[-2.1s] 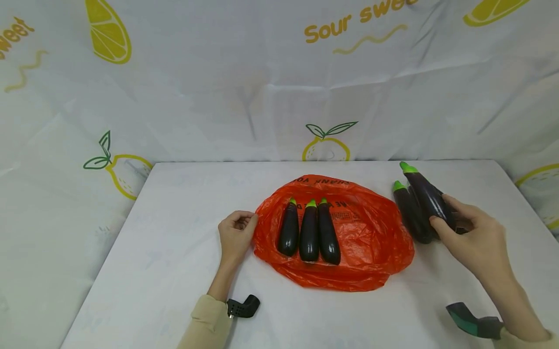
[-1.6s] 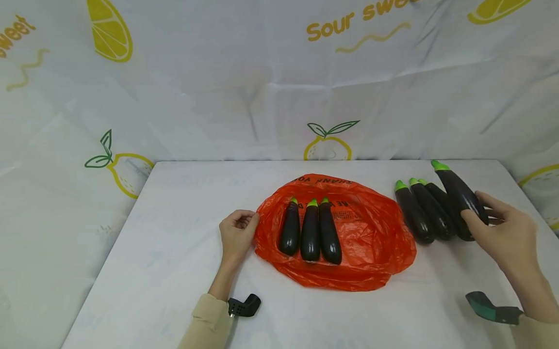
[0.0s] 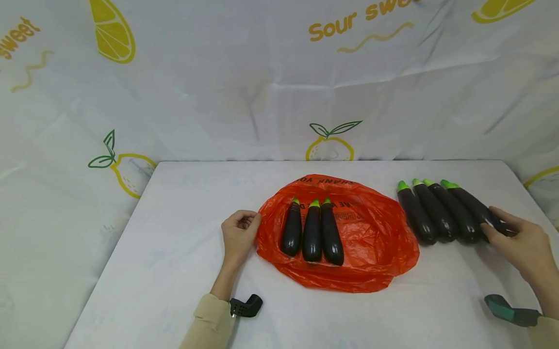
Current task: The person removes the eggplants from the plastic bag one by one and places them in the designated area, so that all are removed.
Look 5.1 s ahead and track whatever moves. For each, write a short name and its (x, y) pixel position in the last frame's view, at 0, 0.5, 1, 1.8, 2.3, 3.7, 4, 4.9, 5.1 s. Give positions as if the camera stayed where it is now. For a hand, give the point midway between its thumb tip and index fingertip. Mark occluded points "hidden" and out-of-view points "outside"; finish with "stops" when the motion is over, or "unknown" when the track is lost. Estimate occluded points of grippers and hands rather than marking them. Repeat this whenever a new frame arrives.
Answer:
right hand: (505, 219) (503, 217) (495, 208) (423, 209) (390, 221) (336, 242) (337, 242) (348, 242) (352, 243)

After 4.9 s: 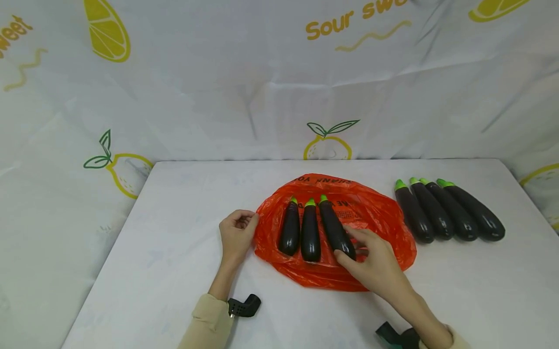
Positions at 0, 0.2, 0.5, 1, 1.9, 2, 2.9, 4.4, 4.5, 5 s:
dark purple eggplant: (336, 230) (340, 229) (346, 231) (360, 223) (397, 204) (405, 201) (467, 186) hidden (493, 204) (497, 206)
right hand: (346, 241) (350, 242) (357, 242) (375, 234) (418, 216) (423, 213) (489, 196) unknown

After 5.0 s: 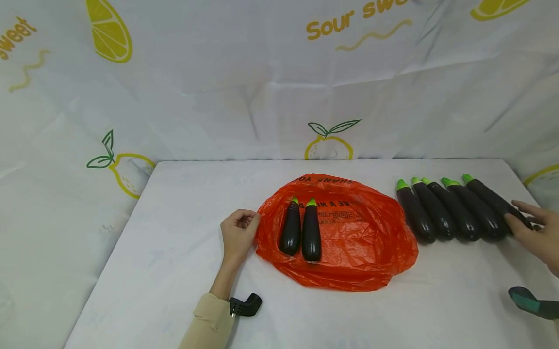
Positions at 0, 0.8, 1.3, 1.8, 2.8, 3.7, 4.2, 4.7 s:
dark purple eggplant: (312, 233) (312, 233) (312, 233) (312, 233) (312, 233) (311, 232) (313, 230) (325, 227)
right hand: (529, 207) (485, 196) (434, 203) (396, 214) (341, 223) (316, 236) (321, 236) (333, 234)

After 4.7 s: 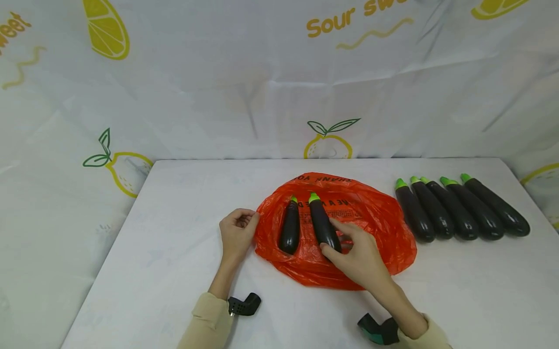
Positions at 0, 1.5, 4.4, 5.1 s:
dark purple eggplant: (324, 226) (378, 248) (466, 281) (467, 282)
right hand: (332, 233) (390, 262) (486, 298) (486, 277)

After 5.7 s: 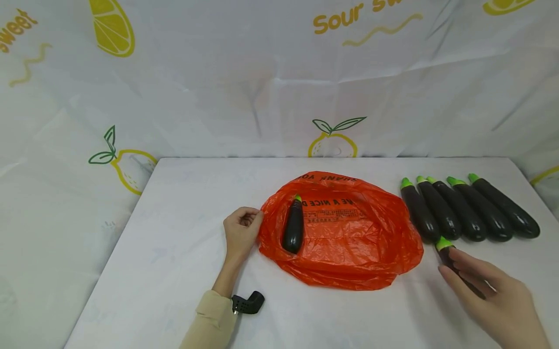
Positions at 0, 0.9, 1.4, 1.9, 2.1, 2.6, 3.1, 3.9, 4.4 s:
dark purple eggplant: (294, 227) (294, 227) (294, 227) (294, 227) (294, 227) (294, 226) (297, 226) (316, 227) (316, 227)
right hand: (453, 263) (402, 239) (366, 233) (330, 227) (316, 228) (301, 227) (307, 228) (326, 234) (324, 233)

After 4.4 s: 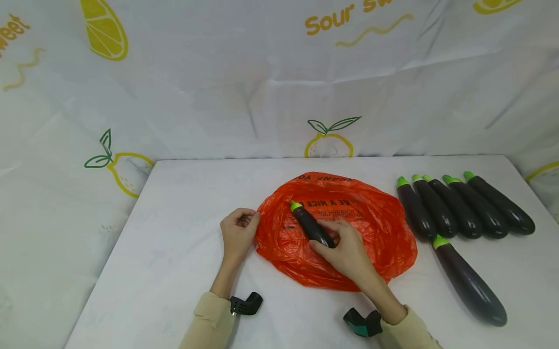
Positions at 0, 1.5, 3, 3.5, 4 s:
dark purple eggplant: (313, 228) (363, 236) hidden hidden hidden
right hand: (320, 233) (376, 247) unknown

